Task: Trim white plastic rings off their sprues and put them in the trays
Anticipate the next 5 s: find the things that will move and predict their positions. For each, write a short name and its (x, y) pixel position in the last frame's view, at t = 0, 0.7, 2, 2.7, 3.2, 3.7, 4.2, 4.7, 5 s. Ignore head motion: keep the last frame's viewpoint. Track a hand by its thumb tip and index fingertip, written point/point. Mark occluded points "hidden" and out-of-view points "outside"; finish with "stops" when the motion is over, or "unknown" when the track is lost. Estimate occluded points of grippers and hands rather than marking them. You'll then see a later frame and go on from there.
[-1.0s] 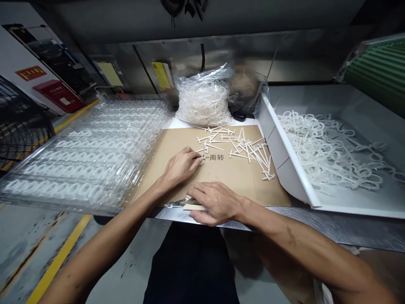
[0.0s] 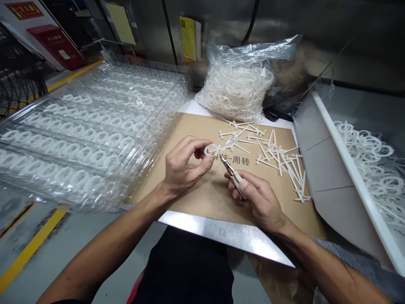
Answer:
white plastic ring: (211, 150) (212, 155) (215, 157) (213, 156) (212, 159) (212, 160) (212, 161) (211, 158) (207, 161)
left hand: (212, 155)/(213, 146) (213, 158)/(215, 148) (216, 161)/(219, 151) (218, 164)/(214, 149) (220, 170)/(212, 153) (220, 169)/(212, 153) (219, 171)/(213, 153) (217, 167)/(211, 150) (216, 172)/(205, 155)
right hand: (237, 179)/(226, 182) (238, 179)/(227, 185) (239, 178)/(228, 187) (234, 178)/(225, 187) (231, 180)/(225, 189) (231, 181)/(226, 191) (231, 181)/(224, 189) (237, 180)/(223, 175) (240, 179)/(227, 168)

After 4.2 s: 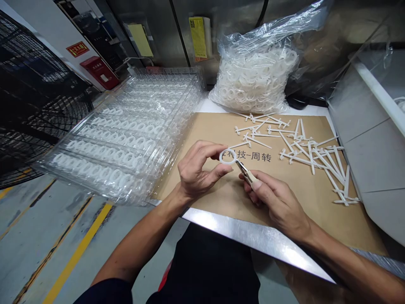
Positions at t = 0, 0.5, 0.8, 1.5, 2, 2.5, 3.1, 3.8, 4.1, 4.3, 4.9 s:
side cutters with cream handles: (248, 176) (251, 173) (254, 167) (259, 169) (255, 166) (252, 168) (231, 180) (242, 182) (240, 197) (225, 214) (240, 197)
white plastic ring: (228, 157) (227, 155) (223, 158) (217, 153) (80, 93) (114, 92) hidden hidden hidden hidden hidden
white plastic ring: hidden hidden hidden hidden hidden hidden hidden outside (249, 130) (213, 160) (218, 171)
left hand: (236, 168)/(228, 149) (233, 164)/(226, 147) (232, 169)/(219, 151) (226, 162)/(222, 146) (100, 104)/(100, 93) (113, 97)/(121, 93) (370, 122)/(372, 119) outside (258, 112)/(251, 121) (216, 159)/(218, 160) (218, 175)/(219, 169)
right hand: (251, 179)/(244, 188) (257, 178)/(242, 173) (261, 177)/(246, 164) (266, 172)/(251, 163) (262, 172)/(247, 165) (258, 173)/(243, 165) (231, 202)/(235, 170) (236, 200)/(241, 169) (236, 214)/(235, 181) (231, 237)/(222, 202) (239, 212)/(231, 184)

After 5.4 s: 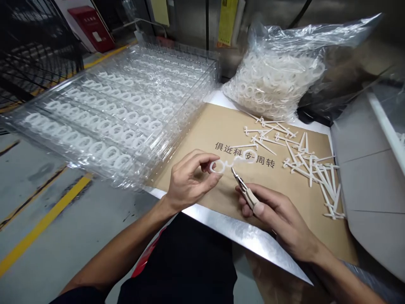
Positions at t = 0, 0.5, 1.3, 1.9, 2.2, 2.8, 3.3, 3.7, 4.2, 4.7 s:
side cutters with cream handles: (246, 191) (244, 194) (245, 193) (244, 193) (242, 192) (241, 190) (242, 190) (237, 194) (217, 226) (217, 229)
white plastic ring: (218, 167) (221, 171) (222, 173) (222, 172) (220, 172) (220, 172) (218, 168) outside hidden hidden
white plastic sprue: (239, 159) (244, 167) (246, 169) (252, 171) (274, 181) (274, 181) (274, 181) (274, 181) (267, 176) (260, 172)
white plastic ring: (251, 155) (255, 163) (256, 165) (271, 178) (275, 184) (285, 196) (285, 196) (285, 196) (266, 187) (249, 179)
left hand: (221, 174)/(220, 160) (225, 177)/(225, 164) (226, 179)/(226, 166) (227, 179)/(227, 166) (228, 183)/(222, 166) (229, 184)/(220, 167) (224, 176)/(218, 162) outside (286, 199)/(288, 192) (246, 183)/(255, 178)
right hand: (253, 203)/(235, 192) (249, 204)/(233, 195) (248, 201)/(243, 211) (245, 198)/(239, 210) (244, 197)/(237, 207) (244, 197)/(235, 205) (243, 199)/(235, 202) (241, 204)/(235, 207) (222, 248)/(220, 221) (222, 246)/(223, 222)

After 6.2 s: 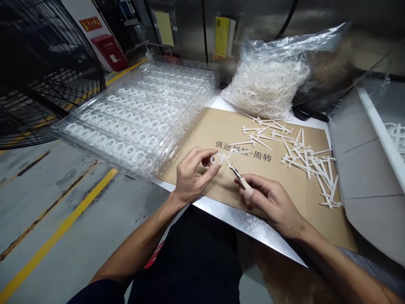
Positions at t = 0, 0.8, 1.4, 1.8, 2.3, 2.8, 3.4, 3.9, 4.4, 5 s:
white plastic sprue: (234, 153) (236, 159) (238, 161) (239, 162) (239, 162) (240, 172) hidden hidden hidden hidden
white plastic ring: (217, 160) (216, 164) (218, 164) (219, 166) (219, 165) (218, 164) (216, 164) (216, 162) (170, 191) (142, 86)
left hand: (219, 164)/(219, 152) (221, 170)/(220, 157) (223, 171)/(222, 158) (224, 172)/(222, 160) (224, 173)/(223, 160) (224, 172)/(221, 158) (224, 173)/(217, 159) (222, 170)/(218, 157) (167, 184)/(182, 174) (143, 89)/(146, 87)
right hand: (243, 188)/(233, 185) (240, 191)/(231, 186) (243, 189)/(231, 186) (243, 189)/(231, 186) (242, 189)/(235, 194) (239, 187)/(236, 199) (240, 187)/(239, 201) (243, 185)/(234, 187) (244, 182)/(235, 180) (244, 180)/(234, 179)

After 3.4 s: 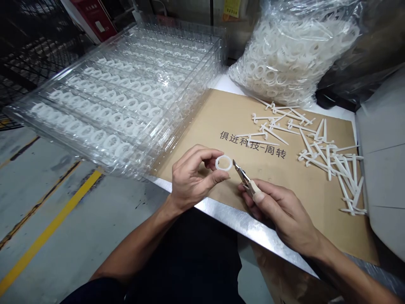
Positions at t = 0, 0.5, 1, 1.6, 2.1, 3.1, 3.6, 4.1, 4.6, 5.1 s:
side cutters with cream handles: (248, 183) (254, 184) (257, 181) (256, 183) (259, 180) hidden (245, 182) (238, 187) (245, 184) (248, 183)
white plastic ring: (223, 163) (224, 161) (165, 210) (125, 52) hidden hidden hidden hidden hidden hidden
white plastic ring: hidden hidden hidden hidden hidden hidden (366, 103) (216, 160) (214, 154) (212, 157)
white plastic sprue: hidden hidden hidden hidden hidden hidden outside (240, 151) (231, 144) (226, 150)
white plastic ring: hidden hidden hidden hidden hidden hidden hidden (249, 142) (239, 142) (233, 149)
left hand: (233, 176)/(224, 156) (231, 171)/(226, 154) (154, 205)/(178, 186) (126, 57)/(130, 55) (131, 19)/(141, 26) outside (389, 113)/(356, 103) (215, 165)/(218, 166) (217, 159)/(217, 153) (212, 162)/(213, 156)
right hand: (251, 192)/(248, 206) (255, 189)/(242, 189) (258, 188)/(244, 180) (259, 186)/(244, 179) (256, 187)/(243, 179) (246, 193)/(253, 188) (246, 202)/(251, 181) (243, 202)/(243, 188) (245, 194)/(241, 179) (248, 192)/(243, 176)

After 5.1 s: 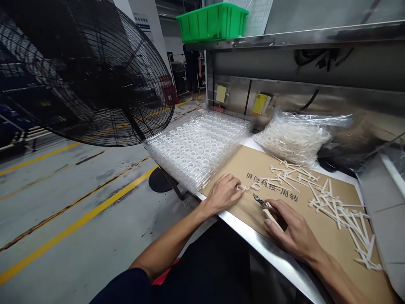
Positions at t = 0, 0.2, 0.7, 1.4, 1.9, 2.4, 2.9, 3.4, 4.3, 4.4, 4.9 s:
side cutters with cream handles: (268, 210) (268, 209) (268, 210) (267, 210) (267, 210) (268, 211) (267, 210) (268, 210) (263, 210) (262, 211) (255, 230)
white plastic ring: (241, 187) (241, 183) (246, 186) (251, 190) (251, 191) (252, 191) (252, 191) (250, 192) (211, 129) hidden hidden
white plastic sprue: (252, 184) (252, 179) (261, 183) (266, 192) (267, 193) (268, 194) (268, 194) (290, 197) (290, 197) (290, 197) (297, 200)
white plastic ring: (256, 186) (260, 181) (268, 183) (276, 190) (275, 190) (276, 190) (278, 191) (287, 205) (287, 205) (287, 205) (291, 206)
left hand: (241, 191)/(242, 188) (244, 187)/(244, 183) (247, 189)/(247, 182) (253, 195)/(253, 186) (253, 196)/(253, 187) (254, 196)/(255, 188) (255, 197)/(254, 189) (253, 196)/(253, 188) (211, 129)/(212, 129) (213, 124)/(214, 125) (281, 206)/(286, 196)
right hand: (268, 218)/(264, 204) (269, 217)/(266, 204) (270, 214)/(261, 216) (268, 215)/(262, 220) (268, 213)/(263, 221) (268, 214)/(263, 222) (269, 213)/(266, 227) (268, 214)/(268, 229) (265, 215)/(260, 224) (265, 215)/(259, 223) (257, 244)/(256, 234)

